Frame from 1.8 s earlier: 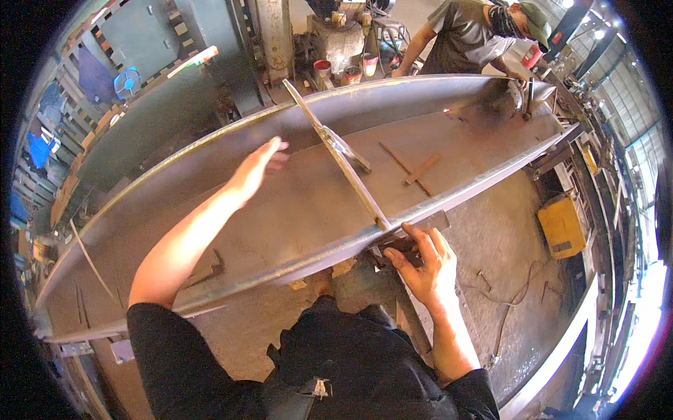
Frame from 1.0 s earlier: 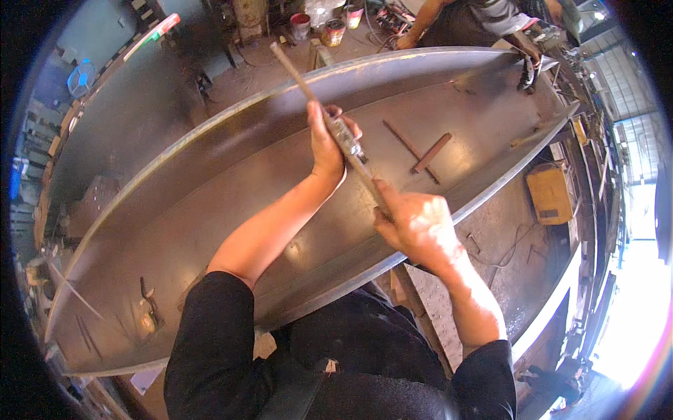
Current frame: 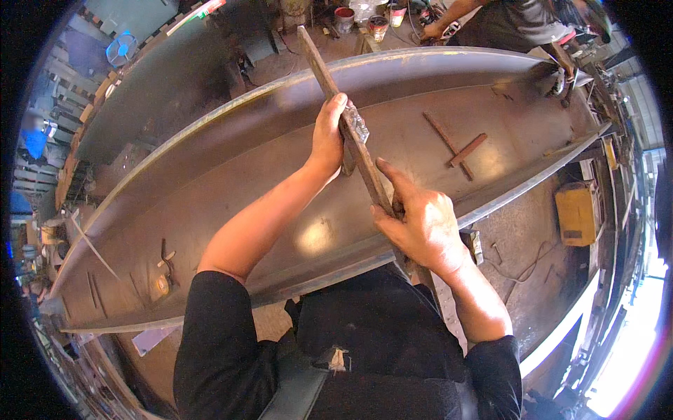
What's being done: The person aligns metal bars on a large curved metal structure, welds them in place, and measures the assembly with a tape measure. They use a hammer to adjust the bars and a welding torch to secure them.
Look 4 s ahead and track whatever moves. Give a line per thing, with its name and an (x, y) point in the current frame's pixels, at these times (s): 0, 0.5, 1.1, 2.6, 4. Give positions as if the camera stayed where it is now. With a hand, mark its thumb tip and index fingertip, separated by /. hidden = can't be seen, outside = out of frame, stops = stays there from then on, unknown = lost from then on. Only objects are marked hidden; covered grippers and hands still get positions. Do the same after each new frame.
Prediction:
long steel bar with welded leg: (352, 136) (359, 136) (354, 141) (347, 126) (359, 114)
left hand: (337, 93)/(349, 103) (340, 86)/(352, 98) (334, 80)/(346, 98) (338, 82)/(345, 99) (348, 78)/(355, 93)
right hand: (381, 210)/(384, 168) (380, 206)/(382, 158) (369, 199)/(373, 154) (369, 200)/(375, 158) (376, 192)/(378, 147)

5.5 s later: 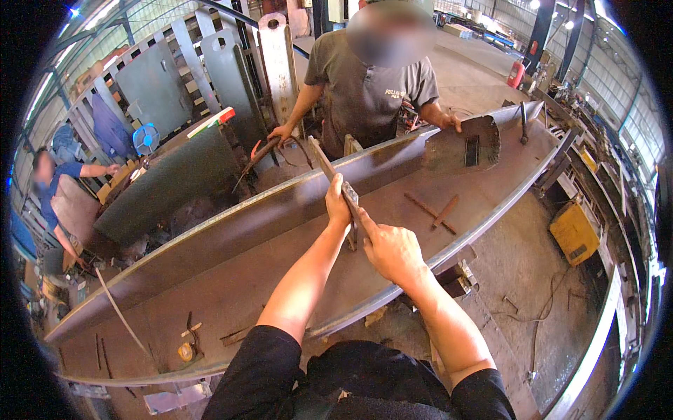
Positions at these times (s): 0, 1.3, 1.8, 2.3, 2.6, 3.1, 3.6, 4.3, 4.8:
long steel bar with welded leg: (348, 197) (350, 196) (346, 197) (345, 198) (352, 197) (341, 196) (342, 194) (335, 193) (335, 189)
left hand: (336, 174)/(342, 185) (336, 174)/(345, 185) (335, 175)/(342, 187) (328, 175)/(340, 185) (337, 175)/(344, 188) (323, 171)/(333, 180) (326, 172)/(325, 174) (319, 172)/(320, 170) (320, 167)/(313, 160)
right hand: (370, 244)/(365, 211) (372, 242)/(367, 210) (369, 242)/(365, 211) (368, 240)/(364, 211) (372, 241)/(369, 210) (366, 239)/(366, 216) (369, 239)/(368, 209) (360, 230)/(361, 225) (359, 230)/(362, 217)

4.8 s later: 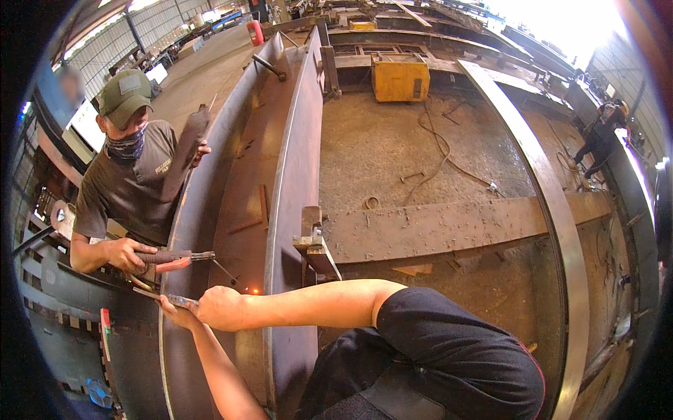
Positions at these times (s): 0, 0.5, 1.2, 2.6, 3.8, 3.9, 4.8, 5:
long steel bar with welded leg: (181, 302) (183, 308) (180, 307) (188, 304) (178, 316) (178, 314) (182, 298) (182, 307)
left hand: (163, 297)/(159, 295) (169, 299)/(160, 297) (167, 297)/(160, 295) (168, 296)/(173, 292) (176, 282)/(176, 286) (177, 279)/(176, 282) (173, 285)/(170, 285) (172, 288)/(169, 286)
right hand: (211, 316)/(204, 305) (208, 320)/(207, 312) (212, 322)/(210, 316) (215, 317)/(204, 308) (224, 297)/(190, 298) (226, 294)/(191, 294) (225, 306)/(190, 294) (223, 308)/(184, 299)

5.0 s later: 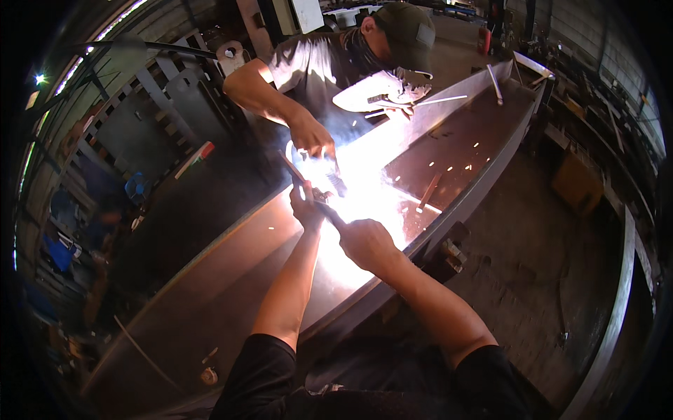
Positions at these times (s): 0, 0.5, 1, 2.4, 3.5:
long steel bar with welded leg: (322, 206) (325, 203) (323, 197) (364, 212) (364, 212)
left hand: (309, 181)/(304, 178) (305, 179)/(313, 177) (301, 178)/(298, 172) (497, 240)/(488, 219) (529, 147)/(521, 149)
right hand: (349, 236)/(326, 201) (347, 234)/(335, 207) (332, 234)/(337, 211) (526, 345)/(526, 344) (548, 263)/(549, 266)

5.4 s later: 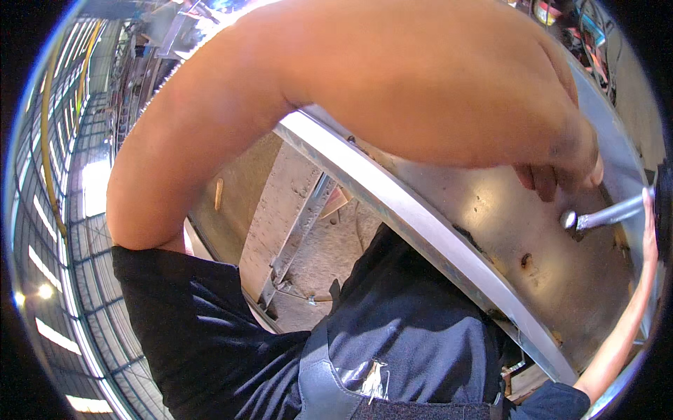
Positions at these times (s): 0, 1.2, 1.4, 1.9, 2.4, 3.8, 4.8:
hammer with steel pipe handle: (607, 215) (198, 260) (207, 198) (143, 179) (149, 150) (131, 57) outside
left hand: (440, 77)/(453, 88) (257, 278)/(261, 278) (242, 265)/(251, 269) (286, 272)/(288, 277) (253, 193)/(255, 197) (209, 117)/(212, 117) (176, 26)/(177, 22)
right hand: (651, 211)/(656, 200) (72, 295)/(69, 262) (79, 215)/(102, 187) (109, 181)/(118, 156) (141, 156)/(152, 141) (106, 44)/(114, 37) outside

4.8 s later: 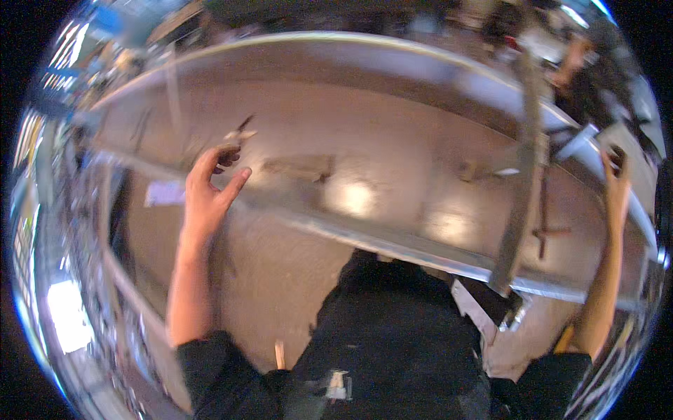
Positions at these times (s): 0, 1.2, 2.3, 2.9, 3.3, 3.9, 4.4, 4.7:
flat steel wedge: (298, 167) (353, 186) (480, 313) (547, 289) (489, 277) (473, 269) stops
left hand: (243, 176)/(232, 158) (327, 188)/(343, 171) (443, 328)/(462, 284) (455, 248)/(462, 208) (448, 285)/(466, 244) (439, 268)/(440, 245) (442, 272)/(439, 250) (440, 275)/(440, 250)
right hand: (605, 153)/(614, 147) (578, 365)/(585, 363) (485, 346)/(516, 328) (569, 320)/(583, 306) (517, 290)/(527, 271) (492, 284)/(507, 268) (490, 285)/(507, 271) (489, 284)/(504, 273)

